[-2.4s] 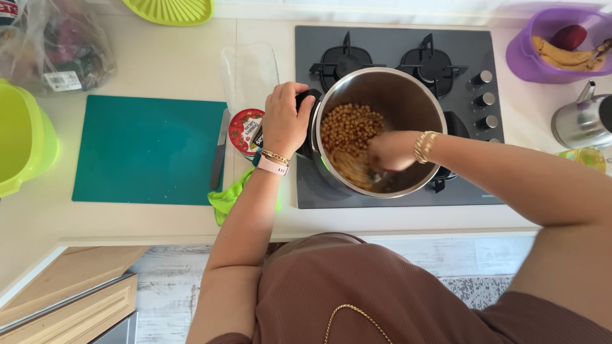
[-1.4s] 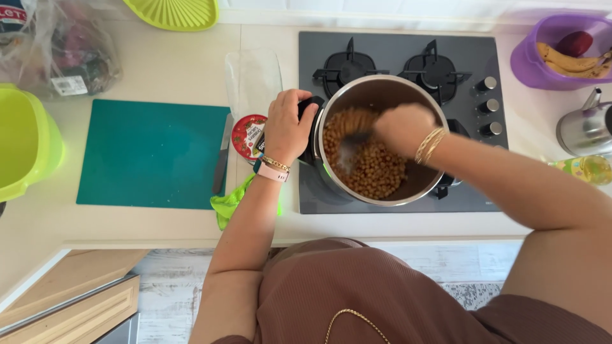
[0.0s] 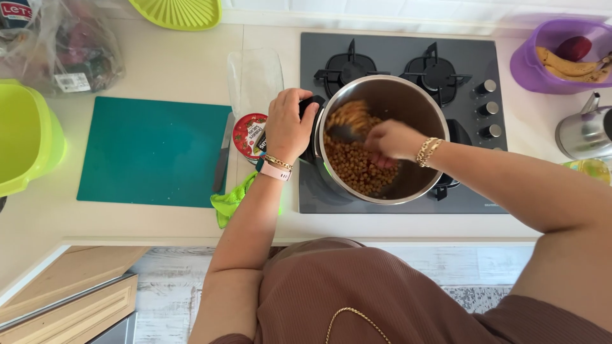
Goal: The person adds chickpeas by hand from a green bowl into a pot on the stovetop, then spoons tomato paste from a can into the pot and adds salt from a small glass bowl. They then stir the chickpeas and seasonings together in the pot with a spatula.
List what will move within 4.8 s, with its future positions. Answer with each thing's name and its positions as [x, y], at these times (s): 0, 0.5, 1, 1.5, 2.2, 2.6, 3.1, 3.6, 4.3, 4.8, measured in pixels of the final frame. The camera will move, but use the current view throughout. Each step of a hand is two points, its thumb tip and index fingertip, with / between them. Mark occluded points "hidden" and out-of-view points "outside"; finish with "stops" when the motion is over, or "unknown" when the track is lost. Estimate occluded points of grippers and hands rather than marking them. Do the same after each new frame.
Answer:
dark gray spatula: [348, 135] [360, 128] [374, 121] [356, 125] [356, 149] [383, 107] [390, 108] [354, 156] [339, 114] [380, 171]
right hand: [366, 143]/[365, 149] [383, 129]/[389, 135] [401, 121]/[408, 126] [381, 129]/[383, 119] [363, 153]/[369, 160] [403, 120]/[407, 107] [406, 122]/[412, 118] [386, 148]/[386, 151] [366, 118]/[365, 110] [389, 180]/[390, 171]

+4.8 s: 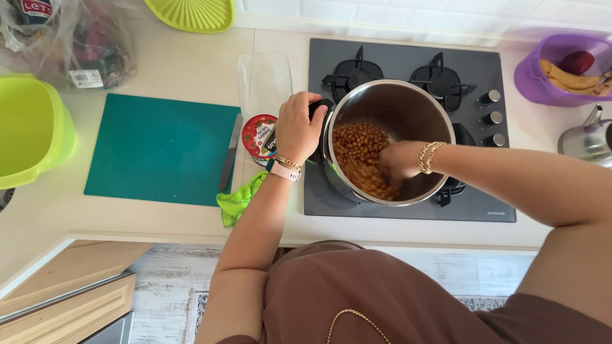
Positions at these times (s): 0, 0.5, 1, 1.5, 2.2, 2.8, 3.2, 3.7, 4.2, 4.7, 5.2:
dark gray spatula: [386, 176] [384, 124] [365, 171] [382, 124] [391, 169] [365, 140] [361, 142] [364, 167] [357, 161] [341, 155] [357, 144]
right hand: [396, 185]/[396, 176] [400, 135]/[403, 130] [381, 168]/[373, 166] [405, 137]/[408, 137] [398, 168]/[404, 172] [381, 145]/[379, 145] [395, 144]/[399, 148] [391, 167]/[387, 165] [391, 151]/[378, 151] [363, 151]/[372, 142] [405, 159]/[408, 159]

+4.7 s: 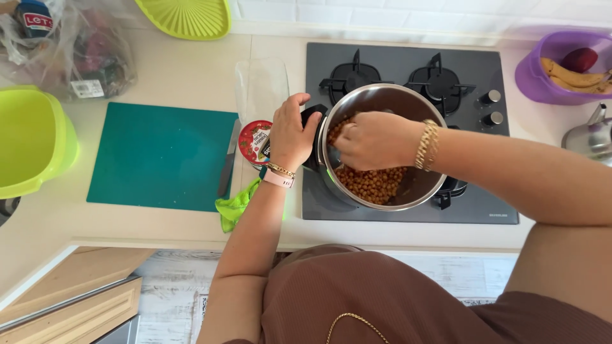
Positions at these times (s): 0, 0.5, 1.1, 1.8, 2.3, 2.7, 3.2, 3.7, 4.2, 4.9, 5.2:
dark gray spatula: [336, 156] [351, 144] [367, 133] [371, 183] [335, 153] [345, 160] [357, 167] [380, 120] [366, 174] [352, 172] [346, 172]
right hand: [357, 152]/[366, 142] [401, 159]/[404, 158] [376, 141]/[377, 145] [383, 177]/[385, 179] [356, 150]/[367, 141] [394, 138]/[402, 138] [357, 172]/[361, 175] [395, 126]/[401, 127] [391, 161]/[397, 162] [377, 131]/[384, 129] [375, 157]/[381, 153]

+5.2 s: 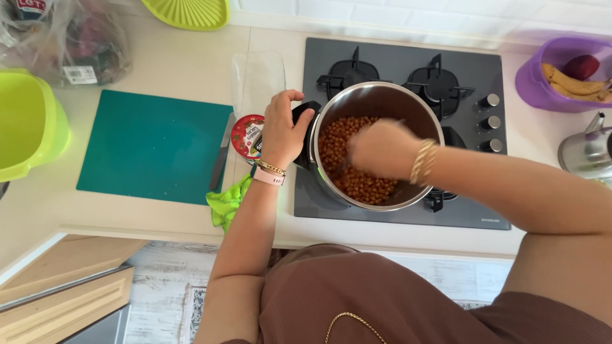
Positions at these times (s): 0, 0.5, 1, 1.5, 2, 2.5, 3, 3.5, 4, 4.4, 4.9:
dark gray spatula: [341, 168] [360, 178] [353, 138] [352, 192] [360, 164] [367, 139] [373, 116] [362, 188] [363, 147] [335, 122] [369, 189]
right hand: [372, 154]/[378, 150] [385, 168]/[390, 169] [382, 143]/[380, 138] [379, 188]/[383, 178] [396, 142]/[401, 140] [372, 177]/[373, 180] [397, 130]/[400, 123] [387, 178]/[392, 180] [387, 152]/[395, 150] [364, 129]/[362, 118] [379, 193]/[381, 192]

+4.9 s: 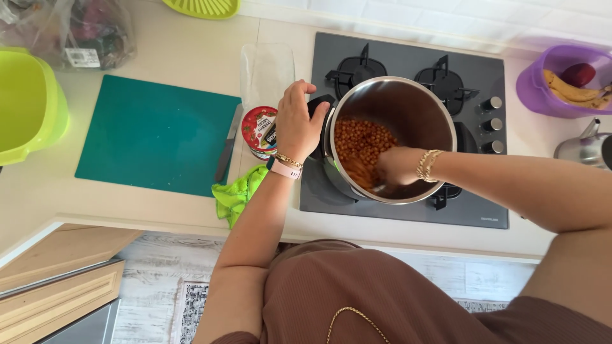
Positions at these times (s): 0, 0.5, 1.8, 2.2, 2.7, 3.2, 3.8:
dark gray spatula: [378, 180] [376, 123] [395, 160] [367, 113] [379, 183] [380, 121] [377, 174]
right hand: [388, 184]/[389, 183] [389, 130]/[389, 136] [409, 159]/[417, 161] [387, 129]/[399, 127] [378, 187]/[385, 185] [391, 134]/[403, 130] [393, 167]/[385, 170]

